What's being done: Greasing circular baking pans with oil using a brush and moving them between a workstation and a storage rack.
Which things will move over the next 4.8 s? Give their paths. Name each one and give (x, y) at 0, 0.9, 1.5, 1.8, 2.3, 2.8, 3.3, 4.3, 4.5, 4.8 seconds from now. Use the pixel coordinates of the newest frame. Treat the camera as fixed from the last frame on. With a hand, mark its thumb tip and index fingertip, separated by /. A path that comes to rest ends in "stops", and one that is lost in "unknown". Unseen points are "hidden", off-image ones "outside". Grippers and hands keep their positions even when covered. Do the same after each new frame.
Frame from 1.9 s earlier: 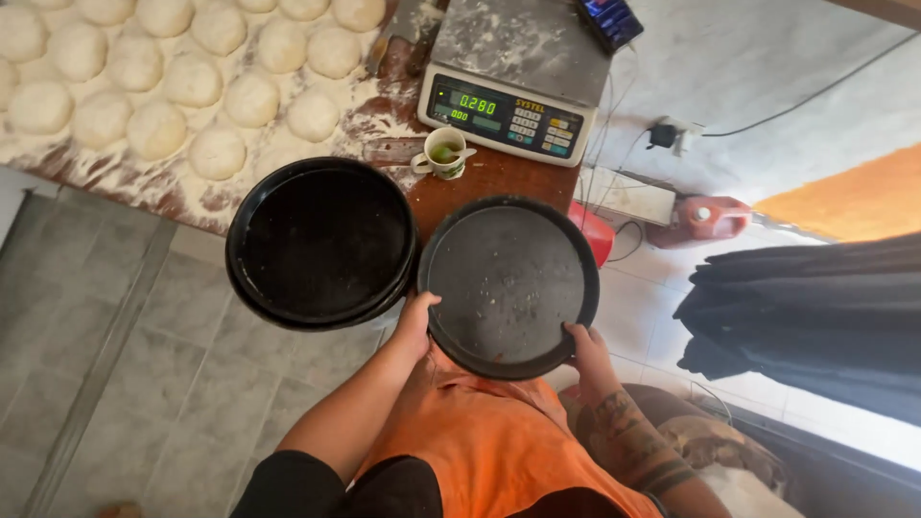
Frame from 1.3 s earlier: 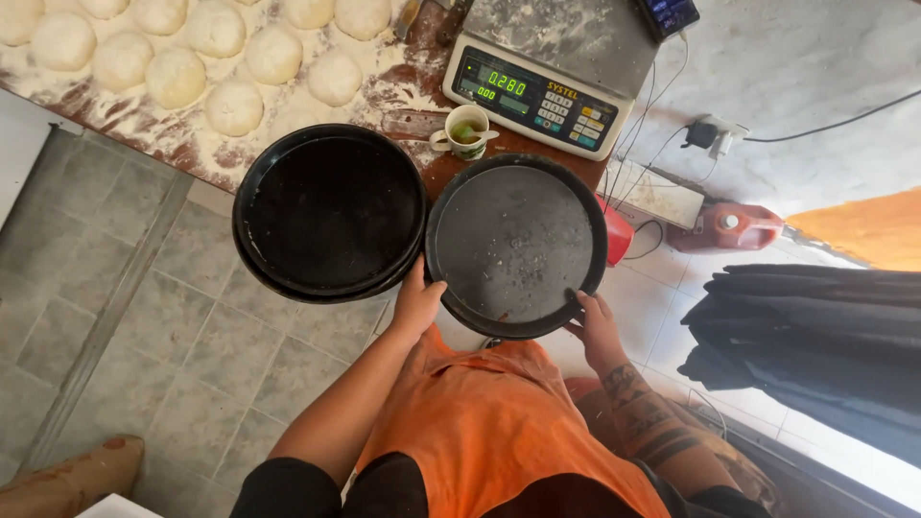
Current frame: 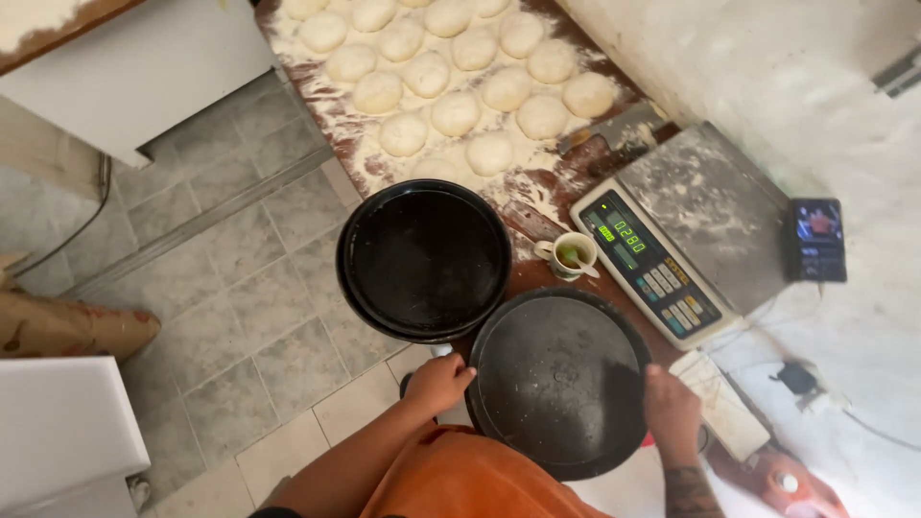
round black baking pan: (558, 381) (557, 374) (562, 373) (566, 371) (428, 335) (44, 409) outside (156, 334) (176, 326) (185, 312)
left hand: (474, 367)/(461, 379) (475, 359)/(464, 369) (493, 354)/(488, 362) (494, 352)/(487, 326) (299, 355)/(288, 338) outside outside outside outside/(5, 456) (137, 451)/(172, 434)
right hand: (656, 380)/(652, 380) (690, 504)/(689, 490) (629, 446)/(628, 461) (636, 438)/(640, 443) (520, 355)/(514, 372) (125, 391)/(146, 383) (59, 370)/(76, 366) (228, 308)/(230, 312) (250, 307)/(260, 314) (264, 302)/(276, 309)

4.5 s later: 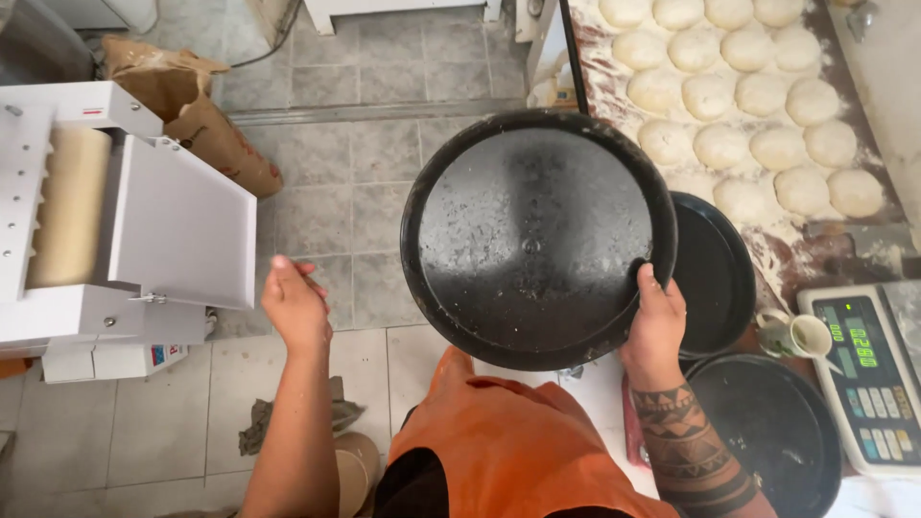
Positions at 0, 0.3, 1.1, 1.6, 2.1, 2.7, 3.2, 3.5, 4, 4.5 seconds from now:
round black baking pan: (537, 239) (562, 233) (531, 258) (510, 264) (641, 246) (727, 225) (759, 230) (773, 247) (760, 224) (766, 216)
green silicone pastry brush: (825, 360) (825, 360) (825, 360) (832, 370) (803, 344) (812, 357) (794, 312) (712, 216) (678, 246) (687, 238)
left hand: (271, 263)/(312, 270) (380, 317)/(397, 315) (414, 248)/(426, 246) (439, 267)/(439, 250) (603, 250)/(582, 232) (690, 184)/(675, 189) (712, 195)/(692, 193) (731, 219)/(707, 198) (701, 194)/(691, 180) (709, 190)/(696, 173)
right hand: (646, 263)/(637, 271) (680, 268)/(669, 276) (648, 285)/(644, 287) (859, 386)/(867, 396) (844, 350)/(842, 352) (870, 367)/(860, 357) (863, 328)/(854, 322) (791, 217)/(781, 209) (760, 243)/(748, 245) (757, 260)/(741, 258)

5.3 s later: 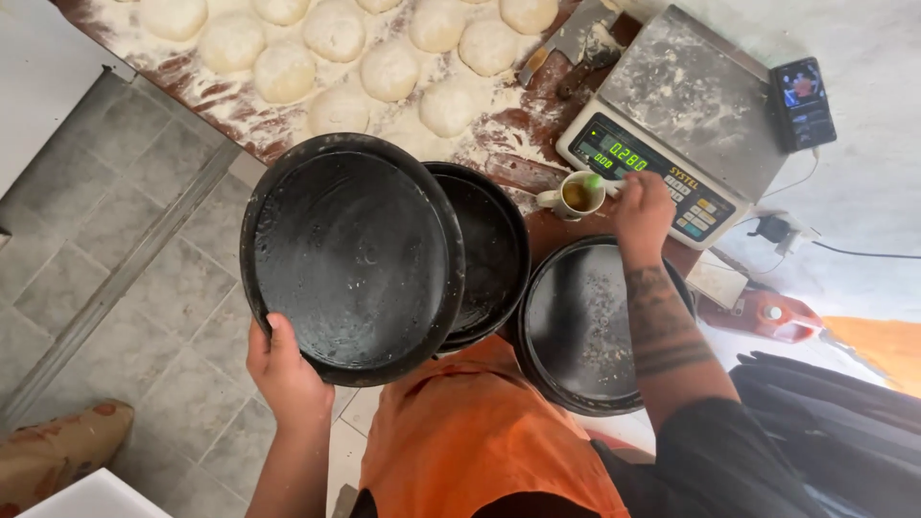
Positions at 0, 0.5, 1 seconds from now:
round black baking pan: (353, 259) (351, 262) (361, 242)
green silicone pastry brush: (612, 186) (610, 197) (467, 295)
left hand: (270, 313)/(279, 289) (267, 308)/(267, 290) (283, 297)/(275, 279)
right hand: (631, 188)/(619, 181) (634, 195)/(625, 192) (510, 268)/(498, 266)

